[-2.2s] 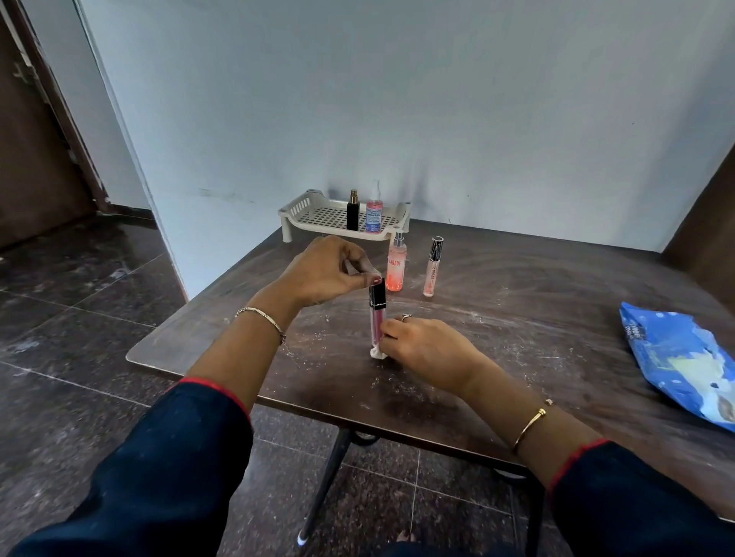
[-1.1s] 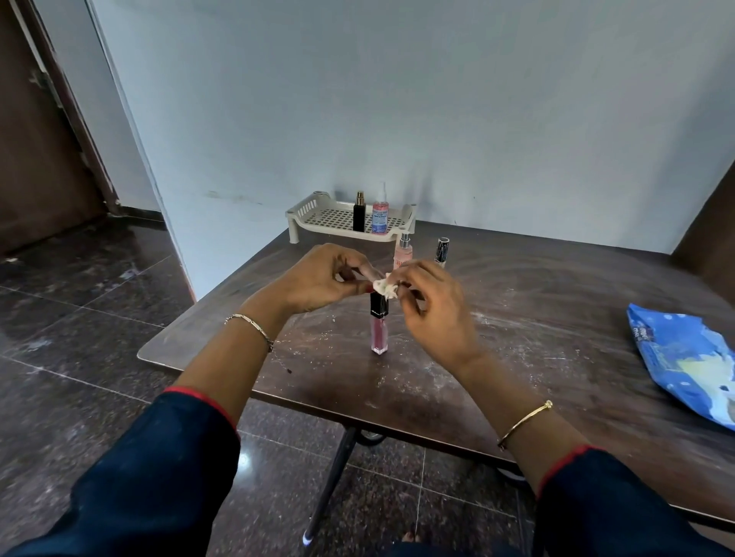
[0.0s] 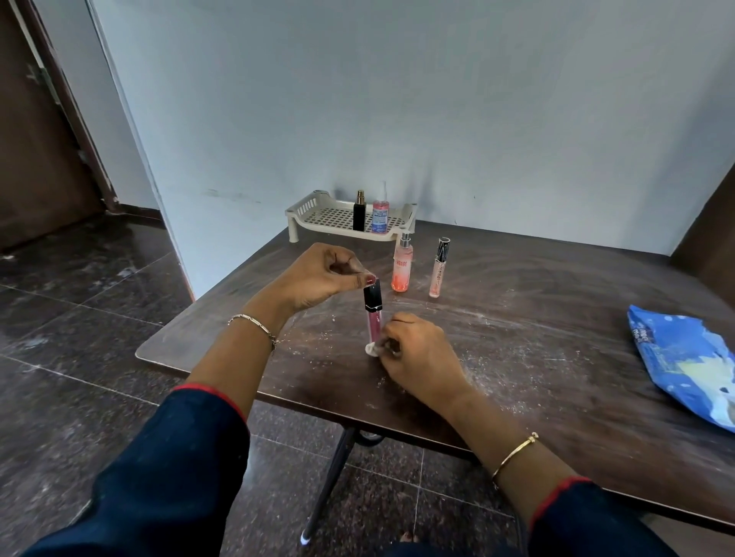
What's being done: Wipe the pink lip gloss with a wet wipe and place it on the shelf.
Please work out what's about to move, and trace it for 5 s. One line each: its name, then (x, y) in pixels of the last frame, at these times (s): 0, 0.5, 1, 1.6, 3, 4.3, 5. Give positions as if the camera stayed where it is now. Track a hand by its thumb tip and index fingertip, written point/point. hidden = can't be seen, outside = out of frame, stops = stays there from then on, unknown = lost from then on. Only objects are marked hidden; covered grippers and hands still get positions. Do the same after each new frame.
crumpled white wet wipe: (372, 349) (374, 298) (376, 293) (381, 297) (379, 353) (379, 341) (377, 325)
left hand: (373, 280)/(370, 280) (377, 281)/(371, 286) (382, 278)/(375, 288) (372, 268)/(379, 288) (391, 291)/(376, 291) (381, 297)/(387, 283) (384, 292)/(383, 287)
right hand: (377, 346)/(379, 345) (382, 297)/(381, 291) (382, 293)/(385, 286) (386, 294)/(390, 287) (385, 350)/(391, 349) (386, 335)/(388, 334) (383, 323)/(388, 319)

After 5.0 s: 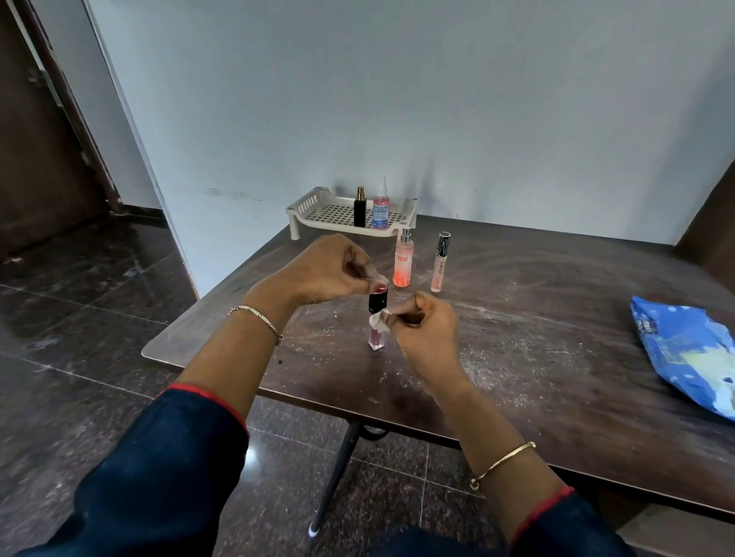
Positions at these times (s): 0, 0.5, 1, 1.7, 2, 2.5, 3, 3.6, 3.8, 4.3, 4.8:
crumpled white wet wipe: (379, 322) (378, 319) (377, 347) (377, 344) (378, 316) (375, 320) (394, 312) (375, 349) (378, 347) (397, 306) (371, 302)
right hand: (385, 319)/(389, 316) (381, 314)/(387, 312) (383, 342)/(389, 340) (383, 339)/(390, 339) (382, 313)/(396, 310) (380, 315)/(393, 315) (397, 309)/(406, 307) (382, 346)/(382, 343) (385, 342)/(389, 339) (402, 306)/(405, 295) (376, 304)/(379, 297)

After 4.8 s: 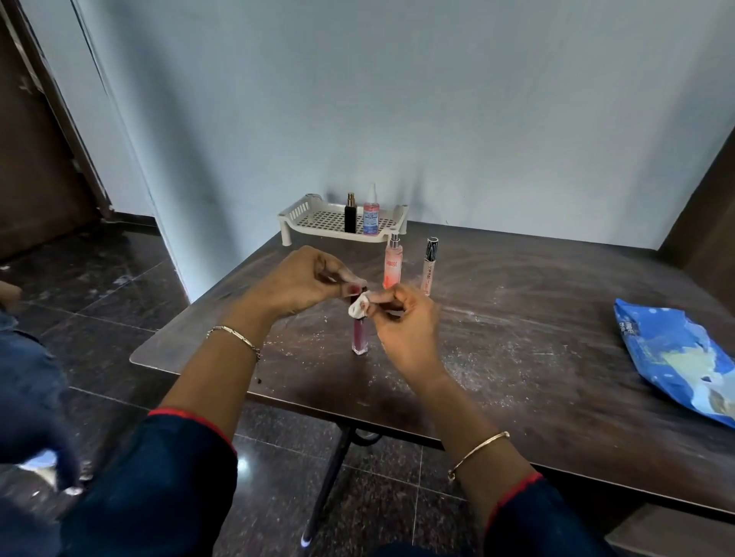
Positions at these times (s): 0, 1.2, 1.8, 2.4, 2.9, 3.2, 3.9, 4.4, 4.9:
crumpled white wet wipe: (359, 306) (358, 321) (362, 303) (356, 316) (357, 322) (362, 321) (359, 307) (359, 337) (351, 345)
right hand: (365, 307)/(367, 300) (364, 316)/(368, 313) (367, 302)/(373, 295) (362, 313)/(364, 307) (362, 318)/(368, 317) (366, 319)/(369, 317) (364, 307)/(368, 299) (367, 329)/(370, 331) (358, 340)/(367, 344)

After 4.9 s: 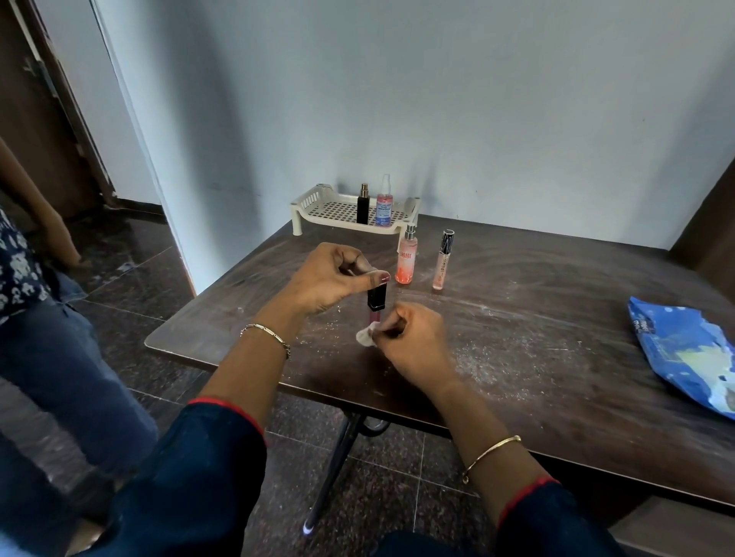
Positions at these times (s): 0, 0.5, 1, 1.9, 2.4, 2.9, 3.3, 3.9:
crumpled white wet wipe: (367, 335) (393, 306) (382, 289) (391, 309) (386, 316) (386, 296) (377, 314) (399, 311)
left hand: (387, 277)/(380, 282) (389, 286)/(385, 277) (376, 289)/(384, 280) (378, 288)/(385, 277) (379, 289)/(385, 278) (383, 292)/(386, 281) stops
right hand: (374, 330)/(384, 334) (398, 308)/(400, 297) (385, 288)/(389, 275) (391, 307)/(395, 300) (387, 315)/(394, 308) (392, 298)/(395, 284) (380, 316)/(390, 304) (399, 317)/(408, 310)

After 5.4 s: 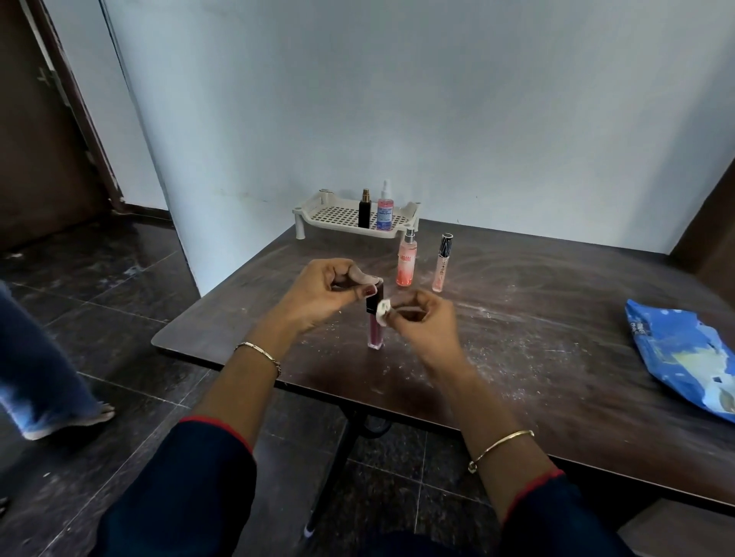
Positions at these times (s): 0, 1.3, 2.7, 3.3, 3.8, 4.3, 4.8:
pink lip gloss with black cap: (376, 315) (415, 318) (417, 316) (416, 317) (414, 293) (411, 297) (419, 314)
crumpled white wet wipe: (384, 311) (414, 302) (433, 282) (440, 307) (426, 322) (407, 301) (411, 304)
left hand: (373, 293)/(374, 286) (415, 326)/(419, 304) (414, 331)/(423, 304) (415, 329)/(423, 307) (419, 309)/(424, 306) (417, 311)/(431, 309) (411, 309)/(426, 304)
right hand: (382, 317)/(388, 307) (417, 290)/(405, 279) (437, 278)/(442, 267) (446, 311)/(447, 300) (435, 327)/(430, 314) (420, 306)/(410, 296) (423, 304)/(414, 291)

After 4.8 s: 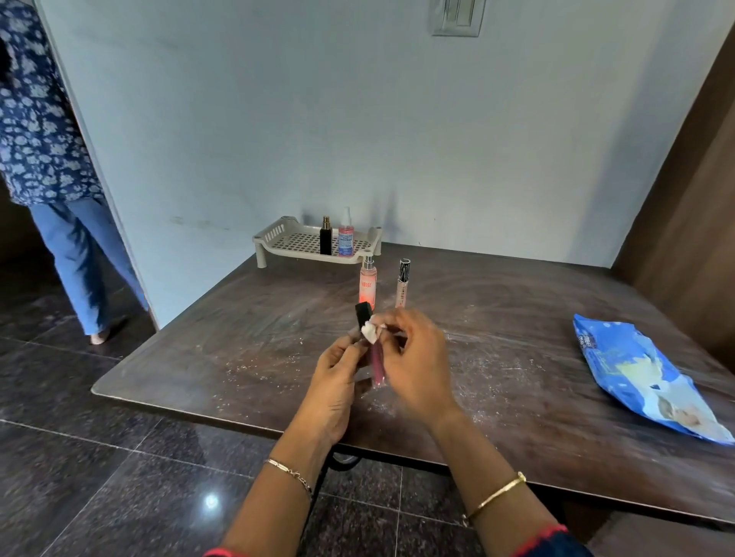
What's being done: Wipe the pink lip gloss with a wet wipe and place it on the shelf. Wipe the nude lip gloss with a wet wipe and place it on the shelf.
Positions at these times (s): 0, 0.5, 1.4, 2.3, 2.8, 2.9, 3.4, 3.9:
pink lip gloss with black cap: (372, 345) (354, 334) (327, 244) (309, 225) stops
crumpled white wet wipe: (370, 332) (372, 365) (403, 381) stops
left hand: (368, 337)/(383, 331) (351, 321)/(361, 316) (334, 232)/(333, 234) (312, 225)/(313, 219) (312, 223)/(304, 209) (311, 216)/(298, 200) (341, 219)/(354, 212) (413, 278)/(406, 245)
right hand: (380, 332)/(370, 320) (384, 365)/(370, 356) (358, 230)/(330, 202) (330, 214)/(309, 198) (338, 208)/(310, 194) (344, 207)/(314, 195) (401, 230)/(380, 221) (422, 286)/(424, 266)

